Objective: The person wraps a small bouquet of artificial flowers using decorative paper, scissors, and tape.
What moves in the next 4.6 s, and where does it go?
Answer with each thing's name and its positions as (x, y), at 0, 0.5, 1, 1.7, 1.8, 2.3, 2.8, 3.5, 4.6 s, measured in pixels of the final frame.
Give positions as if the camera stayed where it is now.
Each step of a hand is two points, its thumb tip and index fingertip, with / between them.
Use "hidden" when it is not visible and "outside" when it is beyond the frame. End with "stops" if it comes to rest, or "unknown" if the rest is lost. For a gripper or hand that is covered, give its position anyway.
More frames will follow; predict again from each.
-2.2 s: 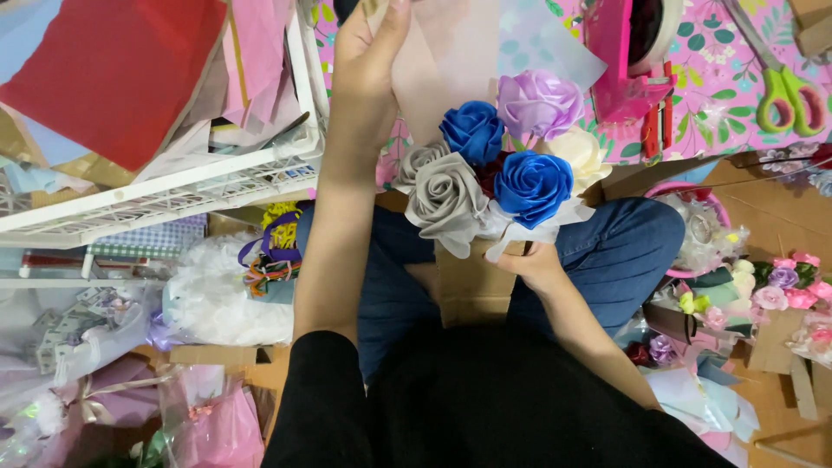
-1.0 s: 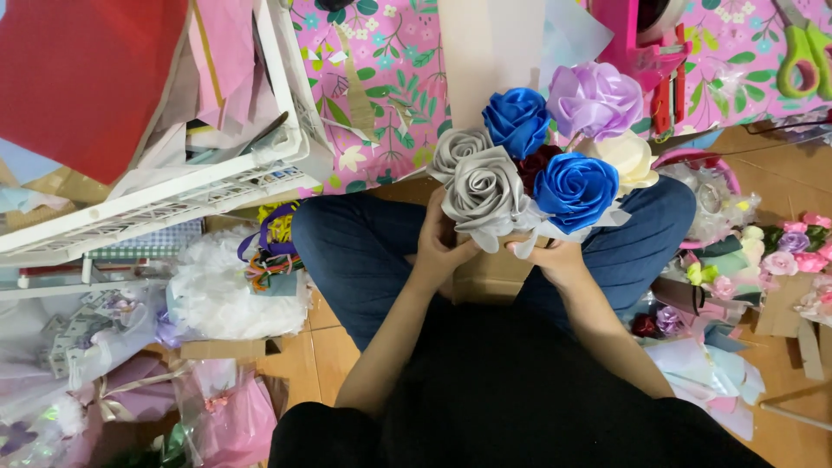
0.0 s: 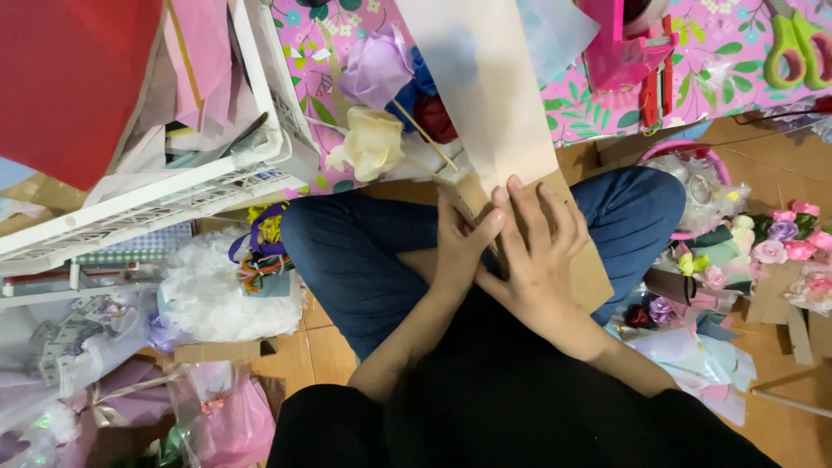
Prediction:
satin rose bouquet in cardboard base: (468, 175) (479, 167) (494, 166) (487, 153) (487, 153) (486, 151) (488, 147) (474, 110) (464, 111)
translucent pale pink paper strip: (478, 72) (551, 92) (573, 93) (561, 74) (562, 74) (554, 75) (560, 69) (537, 30) (514, 28)
left hand: (506, 212)/(464, 166) (502, 213)/(469, 154) (527, 207)/(482, 151) (516, 173)/(482, 141) (516, 170)/(484, 141) (514, 171)/(483, 142) (525, 169)/(492, 143) (499, 131)/(477, 116) (500, 130)/(467, 109)
right hand: (479, 252)/(501, 191) (550, 189)/(575, 141) (567, 189)/(576, 157) (552, 166)/(545, 144) (555, 164)/(545, 144) (551, 163)/(546, 142) (556, 157)/(547, 142) (695, 30)/(692, 31) (658, 95)/(653, 116)

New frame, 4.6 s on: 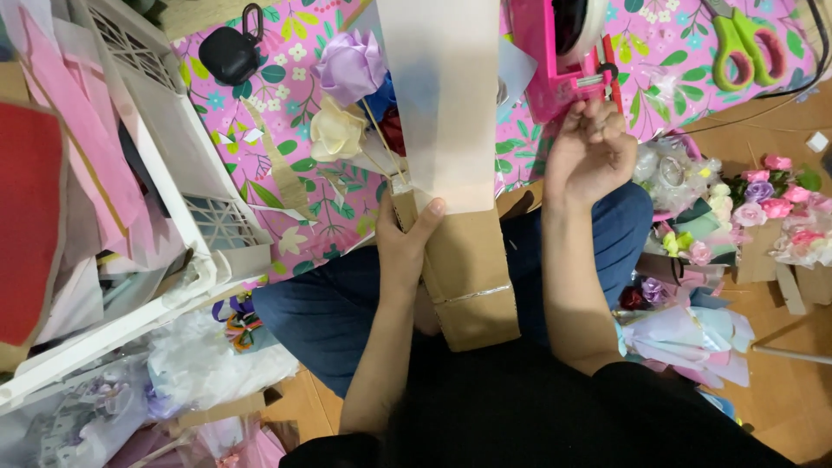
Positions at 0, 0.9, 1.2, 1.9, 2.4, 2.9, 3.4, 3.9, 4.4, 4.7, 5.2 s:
translucent pale pink paper strip: (445, 85) (430, 68) (442, 75) (444, 83) (439, 87) (437, 99) (435, 97) (439, 93) (464, 92) (467, 104) (469, 109)
piece of clear tape: hidden hidden hidden hidden hidden hidden hidden hidden (569, 169) (493, 234) (474, 205)
left hand: (448, 200)/(413, 171) (441, 197)/(404, 170) (444, 200)/(409, 168) (442, 205)/(415, 173) (437, 205)/(413, 172) (428, 201)/(419, 180) (429, 204)/(420, 177) (430, 204)/(418, 175) (440, 205)/(420, 180) (446, 204)/(419, 184) (448, 204)/(417, 182)
right hand: (606, 129)/(605, 149) (603, 89)/(639, 78) (582, 103)/(603, 92) (599, 98)/(602, 127) (587, 100)/(590, 135) (587, 98)/(594, 123) (587, 97)/(594, 123) (587, 98)/(596, 122) (580, 185)/(580, 183) (503, 242)/(497, 238) (487, 213)/(485, 211)

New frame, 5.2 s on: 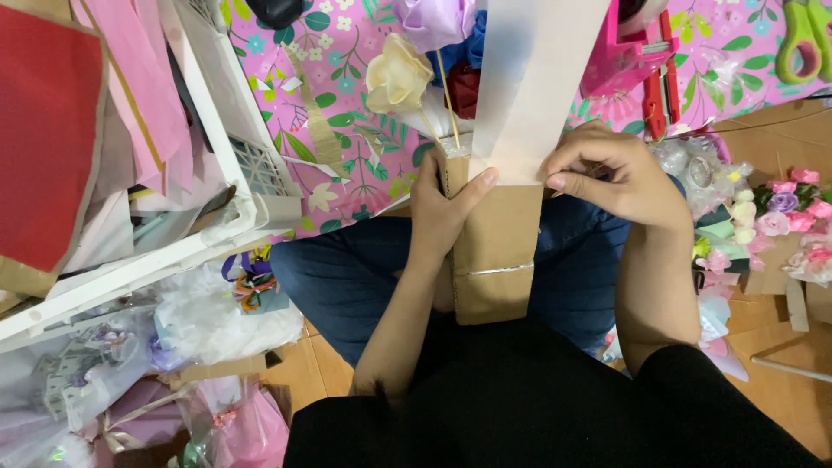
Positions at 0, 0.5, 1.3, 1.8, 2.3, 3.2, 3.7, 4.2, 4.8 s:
satin rose bouquet in cardboard base: (464, 146) (466, 146) (461, 147) (459, 144) (456, 150) (494, 192) (474, 187) (497, 171) (489, 171)
translucent pale pink paper strip: (533, 72) (532, 73) (529, 66) (522, 63) (518, 67) (461, 86) (493, 79) (598, 87) (580, 78)
left hand: (498, 171)/(463, 148) (501, 172)/(465, 149) (497, 169)/(463, 139) (496, 168)/(460, 137) (492, 174)/(462, 134) (456, 186)/(456, 156) (483, 197)/(457, 158) (533, 214)/(490, 164) (516, 204)/(485, 167)
right hand: (538, 184)/(537, 182) (531, 174)/(553, 176) (533, 169)/(550, 163) (544, 170)/(549, 156) (532, 170)/(544, 153) (587, 161)/(597, 161) (571, 210)/(555, 174) (560, 198)/(565, 164) (552, 187)/(552, 157)

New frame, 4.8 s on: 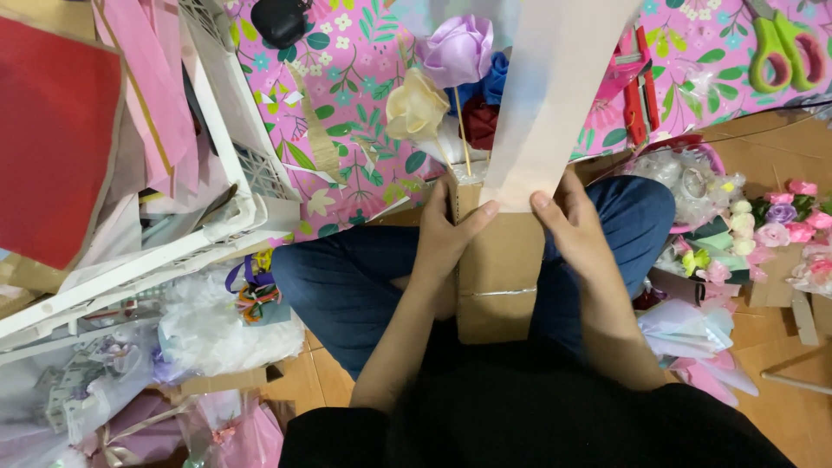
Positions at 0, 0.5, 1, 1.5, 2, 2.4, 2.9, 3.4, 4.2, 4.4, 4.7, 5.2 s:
satin rose bouquet in cardboard base: (476, 174) (480, 189) (466, 191) (445, 184) (447, 174) stops
translucent pale pink paper strip: (556, 86) (604, 100) (578, 97) (530, 82) (516, 64) (521, 65) (524, 70) (517, 66) (517, 69) (517, 70) (518, 73) (522, 75)
left hand: (500, 203)/(472, 171) (494, 230)/(479, 199) (479, 228)/(465, 189) (462, 212)/(445, 186) (463, 201)/(442, 163) (473, 201)/(448, 164) (476, 200)/(449, 164) (472, 196)/(446, 162) stops
right hand: (535, 187)/(535, 161) (696, 12)/outside outside (629, 33)/(626, 54) (663, 54)/(661, 78) (651, 104)/(647, 125) (650, 120)/(645, 138) (651, 116)/(626, 138) (637, 77)/(634, 84) (642, 81)/(639, 89) (641, 80)/(664, 74) (632, 76)/(653, 85)

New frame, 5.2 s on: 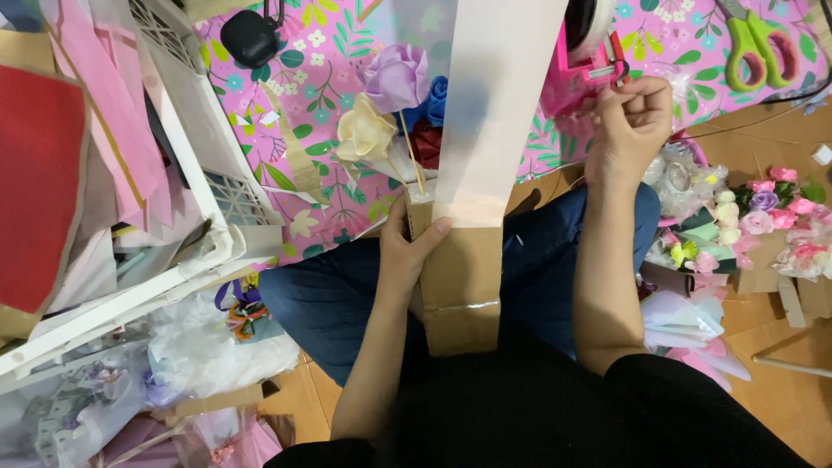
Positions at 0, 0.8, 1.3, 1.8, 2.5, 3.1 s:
translucent pale pink paper strip: (494, 91) (497, 110) (491, 115) (491, 129) (473, 124) (468, 110)
piece of clear tape: hidden hidden (566, 190) (445, 278) (454, 255) (447, 253)
left hand: (447, 220)/(423, 181) (445, 222)/(429, 188) (442, 221)/(423, 189) (460, 224)/(423, 198) (447, 216)/(411, 190) (439, 216)/(413, 196)
right hand: (605, 86)/(626, 94) (605, 85)/(623, 93) (586, 179)/(608, 170) (447, 288)/(455, 278) (469, 263)/(470, 254) (460, 267)/(462, 264)

